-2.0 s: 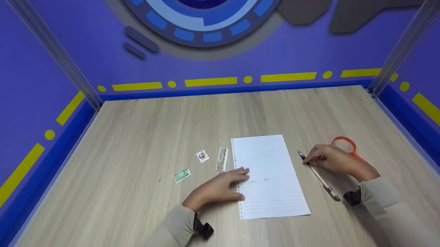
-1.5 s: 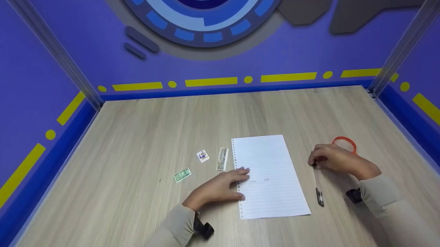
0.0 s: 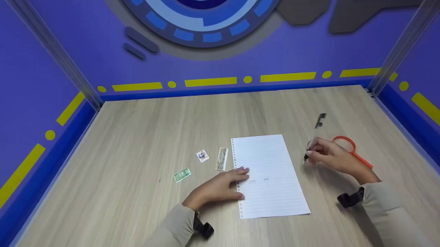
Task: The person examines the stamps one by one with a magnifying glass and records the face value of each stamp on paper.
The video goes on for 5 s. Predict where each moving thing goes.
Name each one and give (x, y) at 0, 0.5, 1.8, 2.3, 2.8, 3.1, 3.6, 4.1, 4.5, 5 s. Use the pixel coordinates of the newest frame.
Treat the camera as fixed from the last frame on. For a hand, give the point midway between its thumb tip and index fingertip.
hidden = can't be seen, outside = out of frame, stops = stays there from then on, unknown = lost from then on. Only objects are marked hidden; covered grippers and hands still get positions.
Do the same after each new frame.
clear pen with black cap and grip: (315, 137) (312, 147) (300, 160) (300, 162) (302, 163) stops
right hand: (310, 156) (299, 161) (280, 176) (282, 179) (283, 177) stops

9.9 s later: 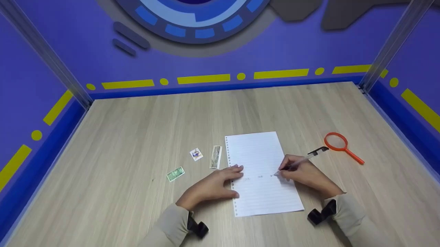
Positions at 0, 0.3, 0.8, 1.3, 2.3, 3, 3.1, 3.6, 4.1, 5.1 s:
clear pen with black cap and grip: (301, 161) (301, 161) (301, 161) (300, 161) (301, 159) (308, 154) (310, 153) (322, 148) (326, 144) (323, 149)
right hand: (282, 174) (282, 175) (281, 175) (281, 175) (282, 172) (286, 165) (288, 164) (298, 157) (303, 152) (302, 154)

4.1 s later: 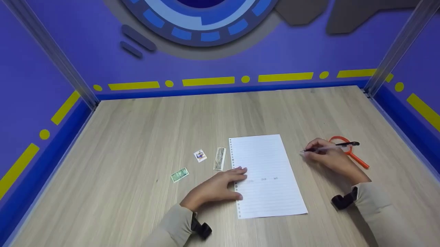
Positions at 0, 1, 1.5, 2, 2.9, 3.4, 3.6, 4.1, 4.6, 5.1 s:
clear pen with black cap and grip: (330, 148) (327, 153) (321, 166) (311, 173) (315, 174) stops
right hand: (307, 155) (305, 157) (306, 158) (306, 158) (306, 158) (310, 156) (313, 155) (321, 153) (327, 152) (335, 153)

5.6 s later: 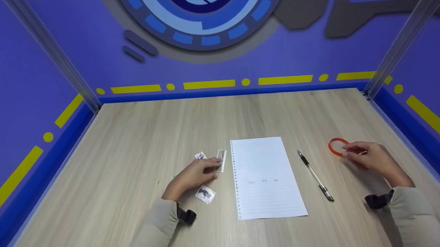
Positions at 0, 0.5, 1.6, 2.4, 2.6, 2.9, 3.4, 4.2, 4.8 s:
orange magnifying glass: (339, 147) (339, 147) (339, 147) (329, 144) (326, 143) (317, 140) (298, 137) (260, 141) (235, 154)
right hand: (345, 155) (351, 156) (351, 161) (342, 156) (339, 155) (331, 151) (313, 147) (276, 149) (251, 161)

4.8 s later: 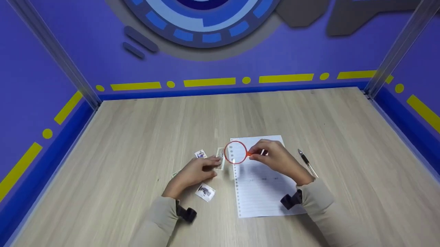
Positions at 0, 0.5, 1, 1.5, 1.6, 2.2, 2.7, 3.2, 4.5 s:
orange magnifying glass: (236, 152) (225, 164) (223, 169) (223, 166) (224, 165) (239, 153) (260, 143) (286, 136) (328, 136)
right hand: (251, 159) (241, 168) (238, 171) (240, 169) (240, 168) (254, 159) (276, 151) (301, 145) (339, 148)

